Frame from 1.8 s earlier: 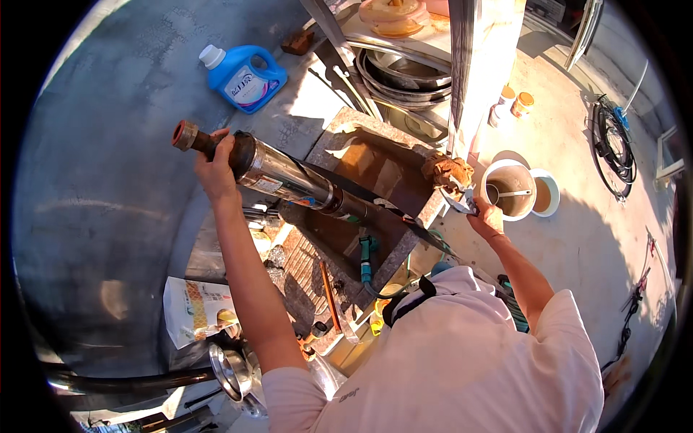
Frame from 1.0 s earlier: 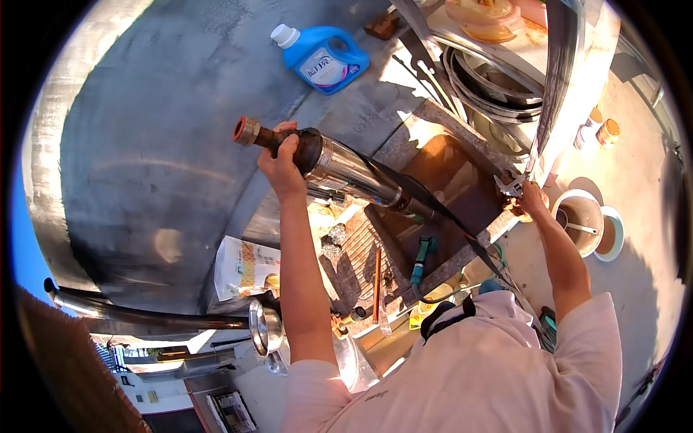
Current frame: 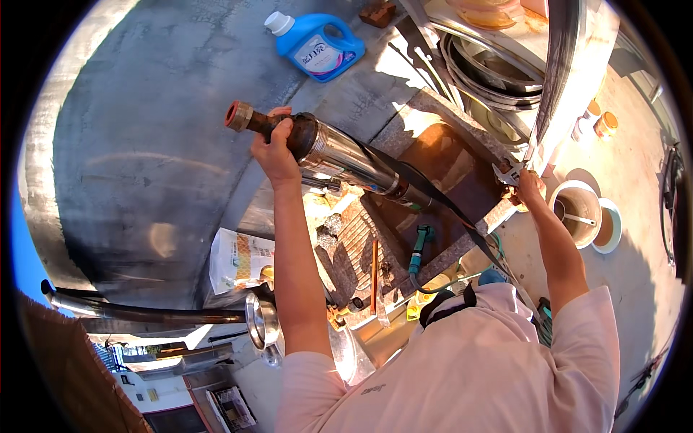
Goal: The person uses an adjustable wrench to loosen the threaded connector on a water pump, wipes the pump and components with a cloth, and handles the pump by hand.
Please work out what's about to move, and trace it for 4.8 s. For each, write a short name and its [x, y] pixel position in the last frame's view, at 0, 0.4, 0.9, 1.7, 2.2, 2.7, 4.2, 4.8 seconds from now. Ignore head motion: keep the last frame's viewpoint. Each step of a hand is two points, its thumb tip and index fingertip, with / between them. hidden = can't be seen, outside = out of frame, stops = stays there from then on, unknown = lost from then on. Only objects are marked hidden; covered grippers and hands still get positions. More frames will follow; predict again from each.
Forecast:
left hand: [285, 123]/[286, 111] [286, 118]/[287, 106] [284, 119]/[287, 108] [286, 120]/[287, 110] [288, 118]/[287, 108] [290, 120]/[288, 113] [303, 111]/[300, 107] [302, 112]/[300, 111]

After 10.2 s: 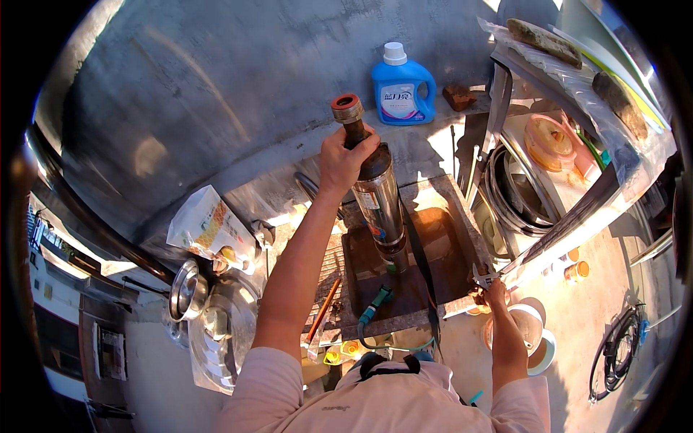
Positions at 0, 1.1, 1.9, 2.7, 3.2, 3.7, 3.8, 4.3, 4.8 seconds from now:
left hand: [370, 140]/[368, 139] [372, 148]/[365, 143] [335, 138]/[353, 138] [316, 132]/[354, 133] [319, 127]/[354, 130] [312, 125]/[352, 125] [313, 124]/[353, 124] [326, 124]/[355, 126] [341, 126]/[357, 129]

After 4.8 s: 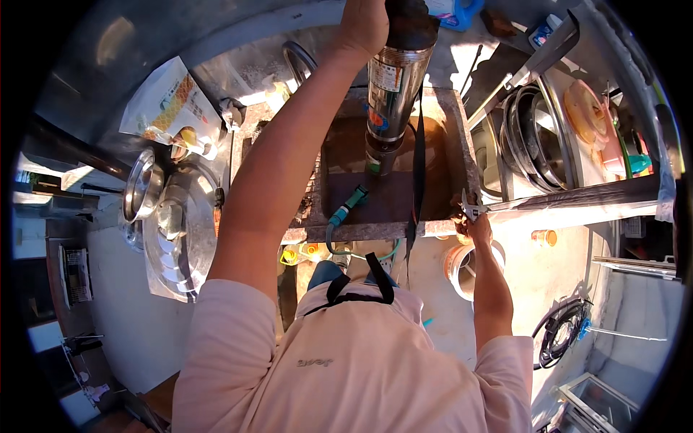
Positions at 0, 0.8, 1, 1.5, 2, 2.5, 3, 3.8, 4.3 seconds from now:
adjustable wrench: [472, 210] [452, 323] [450, 343] [450, 334] [449, 341] [461, 321] [460, 310] [457, 323] [457, 323]
left hand: outside [356, 132]/[352, 112] [361, 192]/[357, 174] [353, 219]/[350, 206] [348, 221]/[342, 218] stops
right hand: [466, 219]/[477, 216] [445, 334]/[449, 339] [444, 354]/[447, 361] [445, 346]/[450, 355] [444, 351]/[448, 360] [455, 331]/[458, 341] [457, 322]/[462, 330] [452, 331]/[457, 340] [452, 332]/[457, 341]

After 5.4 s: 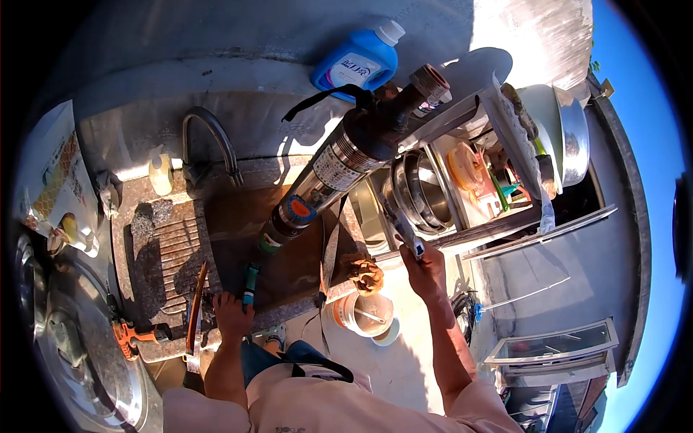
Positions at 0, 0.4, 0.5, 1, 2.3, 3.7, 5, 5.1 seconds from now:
adjustable wrench: [407, 232] [410, 176] [414, 173] [423, 178] [423, 140] [429, 153] stops
right hand: [402, 250]/[401, 241] [426, 201]/[430, 201] [426, 198]/[433, 204] [437, 205]/[441, 205] [383, 156]/[398, 143] [405, 153]/[408, 144] [388, 165]/[408, 142] [391, 162]/[410, 137]

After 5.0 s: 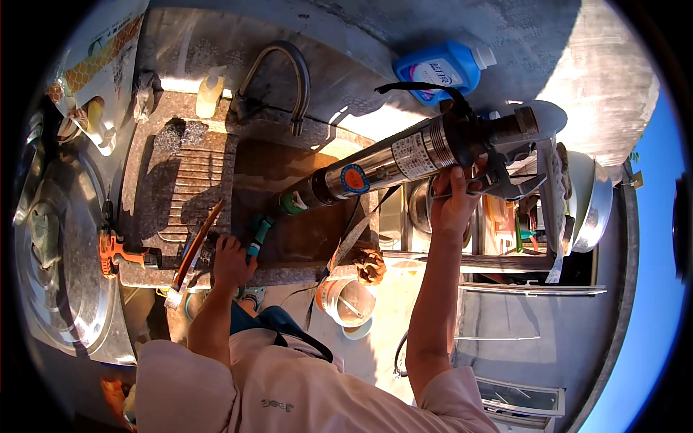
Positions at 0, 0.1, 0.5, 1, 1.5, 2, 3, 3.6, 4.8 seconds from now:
right hand: [451, 170]/[472, 157] [455, 168]/[476, 153] [455, 168]/[472, 156] [467, 167]/[470, 160] [458, 165]/[465, 155] stops

